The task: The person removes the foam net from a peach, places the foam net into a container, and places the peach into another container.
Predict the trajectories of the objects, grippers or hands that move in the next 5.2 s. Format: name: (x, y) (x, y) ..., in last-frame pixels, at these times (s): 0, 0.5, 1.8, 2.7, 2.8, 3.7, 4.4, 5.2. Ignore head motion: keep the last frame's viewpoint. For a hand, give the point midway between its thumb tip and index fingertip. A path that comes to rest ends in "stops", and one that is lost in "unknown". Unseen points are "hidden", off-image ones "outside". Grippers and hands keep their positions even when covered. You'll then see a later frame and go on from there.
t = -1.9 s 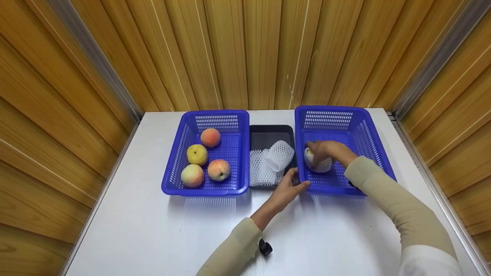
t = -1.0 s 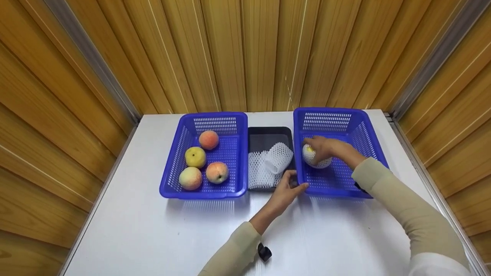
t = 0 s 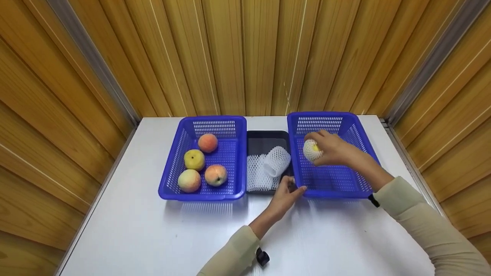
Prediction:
yellow-red peach: (314, 150) (308, 160) (272, 203) (267, 211) (267, 212) (261, 207) stops
white foam net: (312, 151) (307, 161) (270, 205) (266, 212) (267, 213) (261, 210) stops
left hand: (305, 188) (294, 189) (261, 216) (254, 216) (255, 216) (243, 215) stops
right hand: (314, 155) (309, 164) (273, 208) (267, 213) (268, 214) (255, 211) (249, 215) (262, 219)

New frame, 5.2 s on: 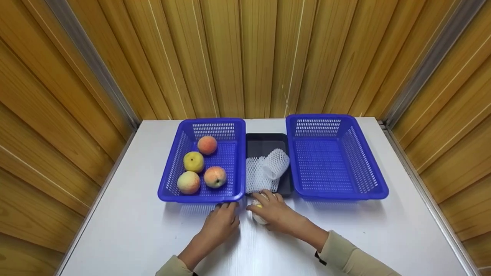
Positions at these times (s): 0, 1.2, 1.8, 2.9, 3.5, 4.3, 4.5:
yellow-red peach: (261, 212) (269, 169) (270, 161) (274, 162) (267, 168) stops
white foam net: (260, 215) (269, 170) (270, 161) (268, 164) (263, 170) stops
left hand: (240, 215) (263, 191) (259, 166) (257, 172) (264, 172) (263, 177) (262, 177)
right hand: (261, 221) (266, 178) (266, 168) (271, 164) (263, 167) (270, 170) (271, 170)

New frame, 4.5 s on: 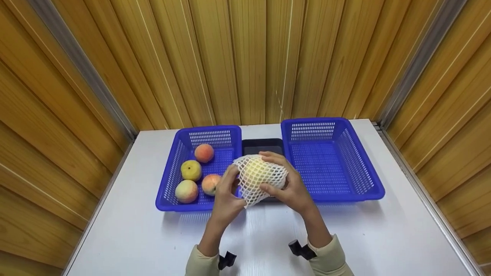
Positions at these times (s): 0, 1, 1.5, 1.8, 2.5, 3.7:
yellow-red peach: (260, 174) (245, 173) (229, 169) (222, 171) (209, 164) (217, 158)
white foam net: (260, 177) (256, 174) (274, 160) (279, 155) (262, 167) (257, 164)
left hand: (258, 183) (245, 178) (231, 174) (225, 175) (214, 168) (223, 162)
right hand: (266, 175) (282, 169) (296, 158) (294, 158) (259, 185) (265, 176)

